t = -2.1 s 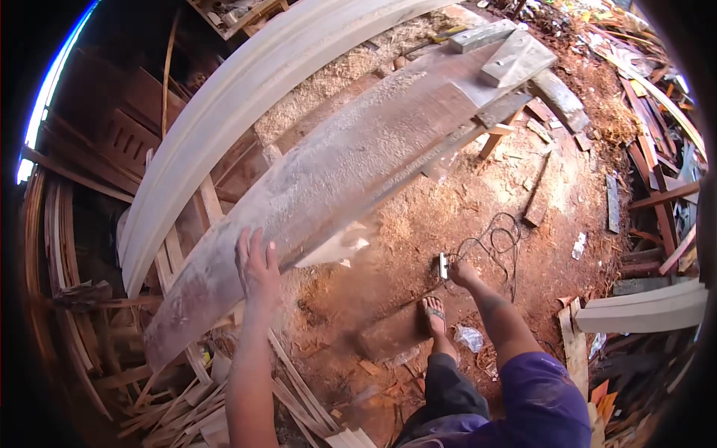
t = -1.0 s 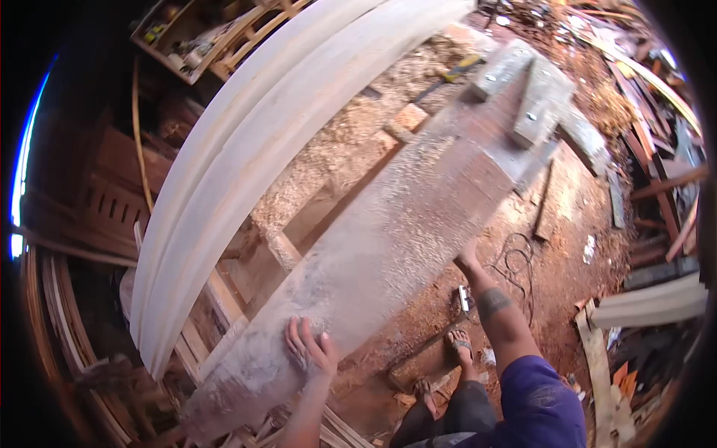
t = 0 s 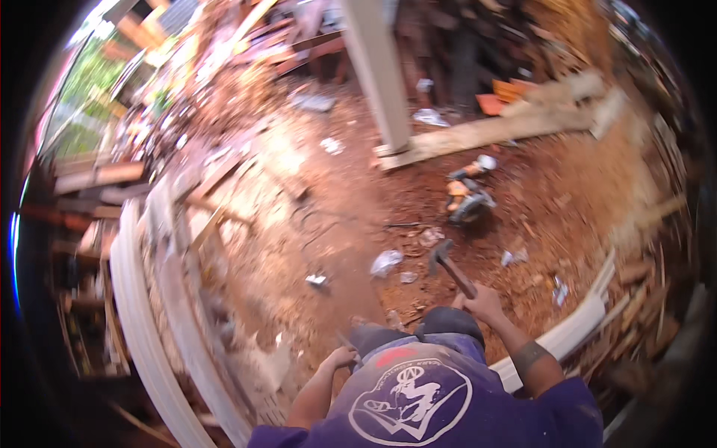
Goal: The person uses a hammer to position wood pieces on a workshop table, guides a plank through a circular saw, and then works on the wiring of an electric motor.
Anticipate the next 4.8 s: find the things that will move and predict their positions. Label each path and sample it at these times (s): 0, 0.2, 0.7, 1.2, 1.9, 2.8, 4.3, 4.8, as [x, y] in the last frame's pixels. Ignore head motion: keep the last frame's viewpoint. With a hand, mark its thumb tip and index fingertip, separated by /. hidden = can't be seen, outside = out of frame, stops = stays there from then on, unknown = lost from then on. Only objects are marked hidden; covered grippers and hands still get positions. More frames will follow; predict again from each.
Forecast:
claw hammer: [453, 271] [516, 270] [584, 330] [638, 264] [671, 196] [695, 170] [686, 167] [689, 165]
left hand: [358, 349]/[357, 348] [393, 284]/[392, 285] [495, 209]/[492, 211] [603, 142]/[601, 143] [613, 132]/[610, 133] [651, 130]/[649, 130] [669, 149]/[667, 143] [668, 149]/[666, 142]
right hand: [465, 301]/[471, 295] [515, 294]/[514, 296] [573, 325]/[571, 327] [612, 273]/[610, 277] [669, 195]/[668, 197] [696, 169]/[696, 172] [686, 164]/[686, 166] [689, 164]/[689, 165]

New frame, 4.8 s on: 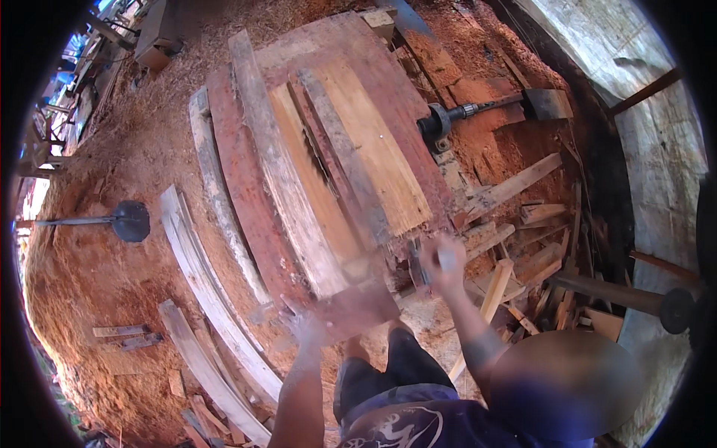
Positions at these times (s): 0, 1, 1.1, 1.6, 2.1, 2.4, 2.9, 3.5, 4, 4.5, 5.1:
claw hammer: [430, 260] [424, 209] [418, 209] [422, 210] [403, 176] [429, 189] [421, 187] [443, 196] [436, 201] [433, 195] [448, 189]
left hand: [332, 322]/[303, 301] [330, 323]/[315, 300] [331, 325]/[316, 302] [331, 324]/[314, 303] [333, 323]/[312, 302] [331, 323]/[315, 301] [329, 323]/[309, 300] [333, 326]/[317, 305] [329, 324]/[306, 303] [328, 329]/[312, 302] [299, 282]/[278, 278]
right hand: [425, 244]/[429, 248] [405, 177]/[408, 176] [403, 173]/[407, 175] [404, 178]/[409, 180] [393, 176]/[400, 176] [401, 177]/[412, 177] [405, 182]/[411, 181] [418, 168]/[421, 170] [420, 160]/[422, 168] [427, 161]/[433, 168] [434, 146]/[439, 148]

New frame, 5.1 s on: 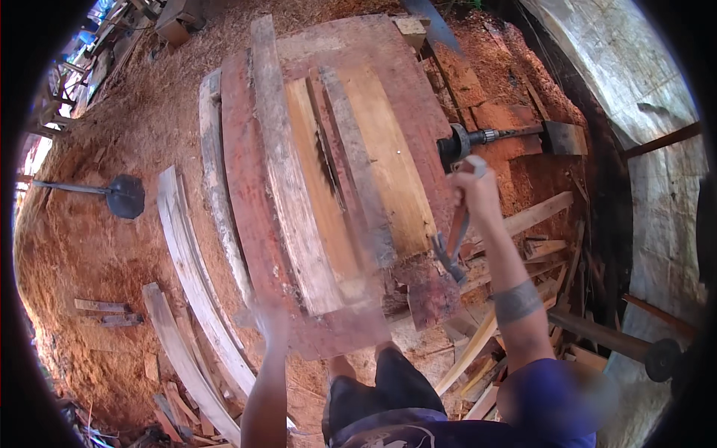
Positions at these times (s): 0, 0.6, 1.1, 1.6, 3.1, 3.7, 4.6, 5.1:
claw hammer: [459, 222] [408, 138] [406, 131] [407, 129] [423, 258] [417, 274] [440, 269] [443, 281]
left hand: [287, 295]/[266, 287] [302, 210]/[273, 208] [301, 211]/[272, 207] [300, 210]/[272, 206] [276, 249]/[257, 242] [312, 300]/[326, 300] [314, 291]/[324, 286] [301, 289]/[315, 286]
right hand: [451, 174]/[457, 177] [390, 88]/[391, 96] [388, 87]/[395, 90] [391, 87]/[397, 95] [412, 199]/[419, 212] [423, 227]/[423, 246] [447, 230]/[444, 250] [459, 260]/[445, 274]

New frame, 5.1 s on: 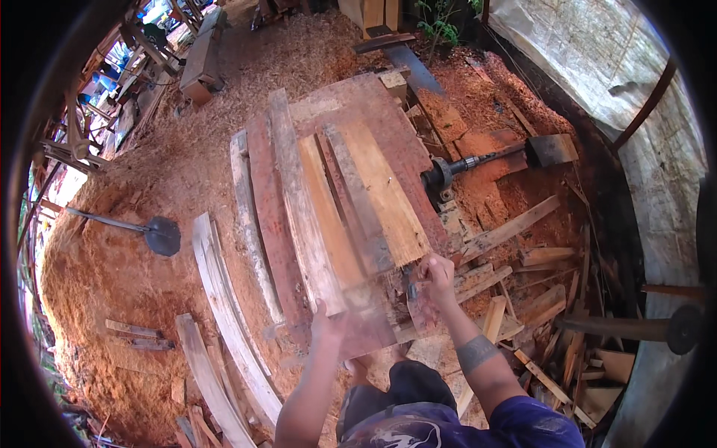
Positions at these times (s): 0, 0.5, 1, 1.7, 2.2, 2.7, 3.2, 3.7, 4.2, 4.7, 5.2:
claw hammer: [421, 277] [427, 278] [434, 275] [488, 250] [447, 206] [451, 206] [427, 200] [360, 95] [371, 119] [349, 117] [354, 111]
left hand: [315, 298]/[328, 299] [310, 299]/[323, 301] [307, 301]/[321, 306] [296, 312]/[301, 312] [324, 252]/[290, 255] [309, 251]/[281, 258] [278, 213]/[266, 209] [280, 222]/[274, 209] stops
right hand: [430, 257]/[424, 272] [439, 263]/[429, 276] [451, 264]/[439, 276] [512, 248]/[501, 264] [473, 197]/[466, 214] [467, 202]/[457, 217] [469, 185]/[461, 200] [380, 61]/[374, 73] [354, 95]/[360, 104] [329, 95]/[336, 106] [323, 88]/[328, 98]

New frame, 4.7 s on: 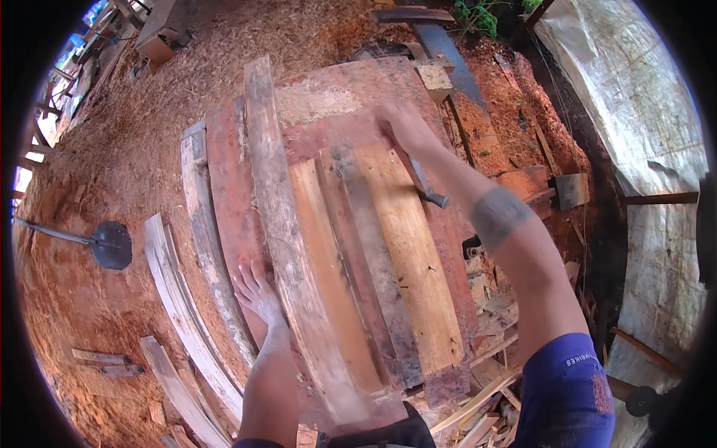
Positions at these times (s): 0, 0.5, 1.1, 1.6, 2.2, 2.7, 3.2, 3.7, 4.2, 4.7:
claw hammer: [412, 166] [411, 143] [519, 262] outside outside outside [493, 441] [459, 396] stops
wooden saw jig board with rails: [353, 255] [353, 255] [353, 255] [353, 255] [372, 280] [451, 209] [334, 314] [350, 319] [344, 317] [368, 326]
left hand: [268, 280]/[253, 265] [272, 278]/[256, 264] [270, 274]/[256, 262] [301, 358]/[284, 343] [342, 402]/[343, 385] outside/[492, 445] outside/[250, 422] [306, 441]/[317, 420] [309, 432]/[318, 423] [274, 411]/[279, 383]
right hand: [377, 106]/[386, 130] [362, 83]/[366, 103] [575, 232]/[557, 250] [553, 435]/[535, 444] outside outside [529, 430]/[519, 433] [461, 412]/[439, 403] [399, 437]/[396, 429] outside

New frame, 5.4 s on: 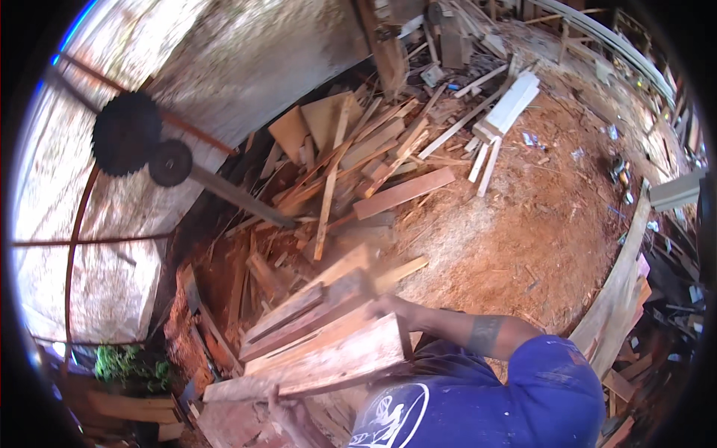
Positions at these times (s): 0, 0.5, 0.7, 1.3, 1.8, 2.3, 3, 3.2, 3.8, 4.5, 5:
wooden saw jig board with rails: [308, 330] [467, 247] [495, 217] [536, 126] [543, 86] [530, 61] [466, 29] [451, 28] [449, 32] [439, 34] [439, 34]
left hand: [274, 389]/[272, 385] [435, 224]/[435, 225] [467, 181]/[467, 186] [503, 88]/[507, 92] [515, 51]/[515, 54] [499, 36]/[501, 38] [438, 32]/[443, 39] [430, 56]/[433, 60] [436, 74]/[439, 77] [443, 80]/[445, 82] [502, 133]/[505, 145]
right hand: [366, 317]/[360, 322] [547, 233]/[533, 233] [567, 205]/[558, 205] [581, 87]/[581, 93] [567, 48]/[566, 54] [537, 22]/[536, 24] outside outside [435, 3]/[437, 2] [517, 69]/[516, 71] [526, 72]/[525, 73]

